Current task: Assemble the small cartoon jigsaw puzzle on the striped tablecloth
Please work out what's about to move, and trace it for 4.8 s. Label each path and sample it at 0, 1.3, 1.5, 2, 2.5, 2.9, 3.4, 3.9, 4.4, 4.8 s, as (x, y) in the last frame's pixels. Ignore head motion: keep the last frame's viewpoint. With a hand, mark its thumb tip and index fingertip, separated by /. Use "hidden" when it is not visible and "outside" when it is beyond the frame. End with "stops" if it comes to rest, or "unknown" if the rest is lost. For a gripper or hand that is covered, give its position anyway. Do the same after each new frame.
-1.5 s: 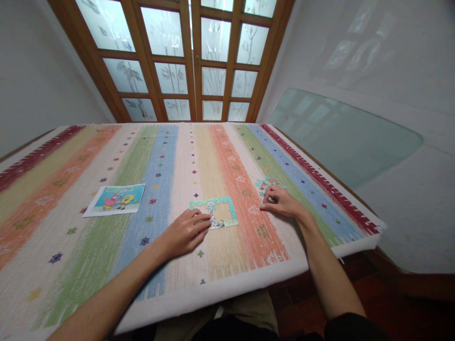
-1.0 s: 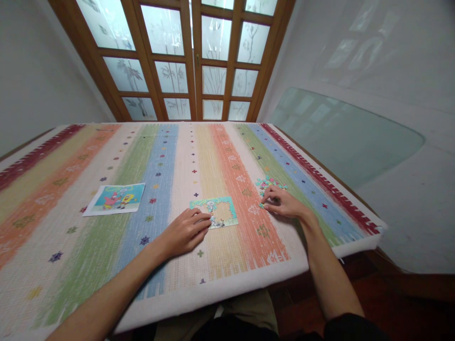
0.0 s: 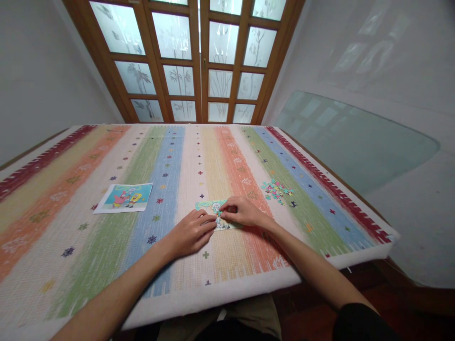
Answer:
yellow and white jigsaw piece: hidden hidden hidden (289, 191) (288, 193) (288, 193) (288, 193) (255, 198) (226, 218) (224, 218)
right hand: (222, 216)/(220, 215) (235, 204)/(227, 206) (260, 186)/(251, 185) (294, 188)/(290, 188) (288, 194)/(288, 194) (289, 196)/(290, 196) (287, 194)/(291, 195) (255, 199)/(257, 198) (227, 219)/(226, 220) (227, 219)/(225, 220)

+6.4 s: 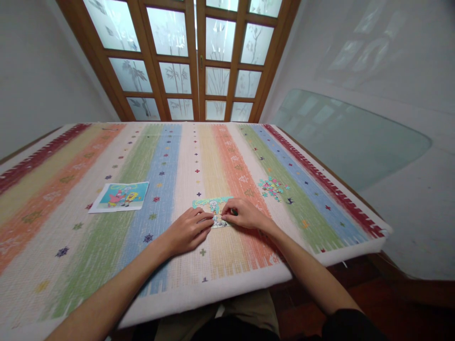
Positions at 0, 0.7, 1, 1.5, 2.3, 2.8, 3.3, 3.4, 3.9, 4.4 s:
right hand: (223, 218)/(222, 219) (223, 218)/(220, 218) (221, 221)/(220, 218) (226, 213)/(223, 215) (271, 188)/(273, 190) (275, 188)/(273, 191) (280, 186)/(278, 184) (285, 185)/(280, 183) (287, 186)/(281, 184) (282, 188)/(279, 188)

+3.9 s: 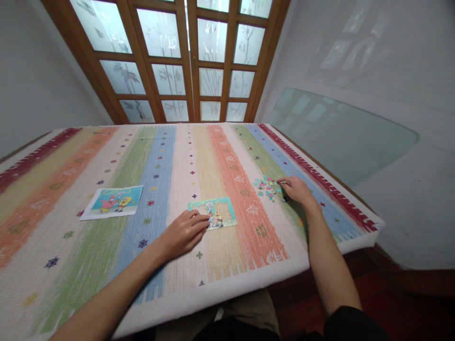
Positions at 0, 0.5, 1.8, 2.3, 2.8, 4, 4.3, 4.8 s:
yellow jigsaw piece: hidden (276, 187) (273, 194) (275, 191) (272, 198) (256, 202) (224, 213) (221, 216)
right hand: (282, 184)/(276, 182) (277, 187)/(274, 186) (271, 195)/(275, 197) (272, 193)/(278, 195) (271, 202)/(273, 202) (256, 204)/(257, 202) (227, 216)/(223, 214) (223, 218)/(222, 218)

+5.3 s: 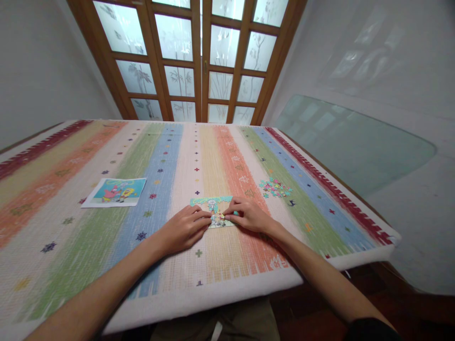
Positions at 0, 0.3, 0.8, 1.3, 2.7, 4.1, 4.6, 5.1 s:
right hand: (226, 217)/(223, 218) (225, 218)/(222, 218) (226, 217)/(223, 219) (229, 211)/(227, 214) (233, 202)/(230, 203) (221, 213)/(219, 212) (270, 172)/(264, 172) (271, 183)/(268, 185)

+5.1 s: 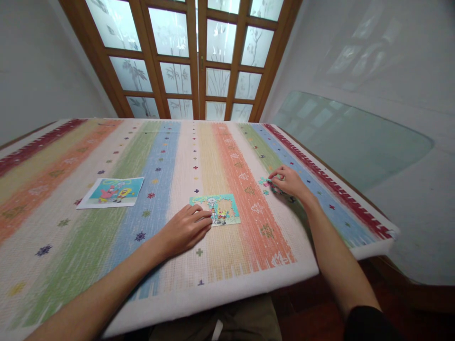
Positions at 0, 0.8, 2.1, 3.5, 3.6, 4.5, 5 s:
pink and green jigsaw piece: (269, 181) (258, 187) (204, 216) hidden hidden (208, 218) (208, 218)
pink jigsaw piece: hidden hidden hidden hidden (276, 179) (274, 183) (225, 200)
left hand: (209, 226)/(213, 226) (207, 225)/(213, 218) (199, 224)/(198, 221) (205, 238)/(213, 224) (205, 238)/(213, 223) (201, 223)/(209, 217) (198, 225)/(201, 214)
right hand: (271, 180)/(268, 182) (258, 187)/(261, 188) (208, 214)/(206, 216) (282, 167)/(277, 169) (281, 173)/(277, 174) (270, 185)/(274, 184) (228, 201)/(225, 202)

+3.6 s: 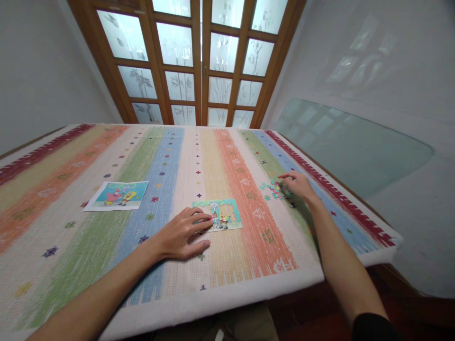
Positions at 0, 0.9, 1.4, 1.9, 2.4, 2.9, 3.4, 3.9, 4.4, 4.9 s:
pink jigsaw piece: (278, 184) (276, 188) (228, 205) (204, 217) (203, 217) (209, 218) stops
yellow and teal jigsaw piece: hidden hidden hidden hidden hidden hidden (284, 190) (285, 193) (244, 197) (223, 211)
left hand: (208, 242)/(216, 227) (203, 226)/(211, 221) (200, 229)/(204, 218) (202, 230)/(195, 228) (202, 230)/(204, 223) (202, 229)/(204, 228) (202, 229)/(205, 228) (200, 223)/(203, 225) stops
right hand: (283, 179)/(279, 180) (272, 190)/(275, 190) (230, 205)/(227, 207) (205, 220)/(202, 219) (205, 218)/(204, 220) (238, 200)/(232, 204) (286, 193)/(282, 192) (284, 196)/(286, 196) (244, 200)/(242, 198) (223, 213)/(222, 213)

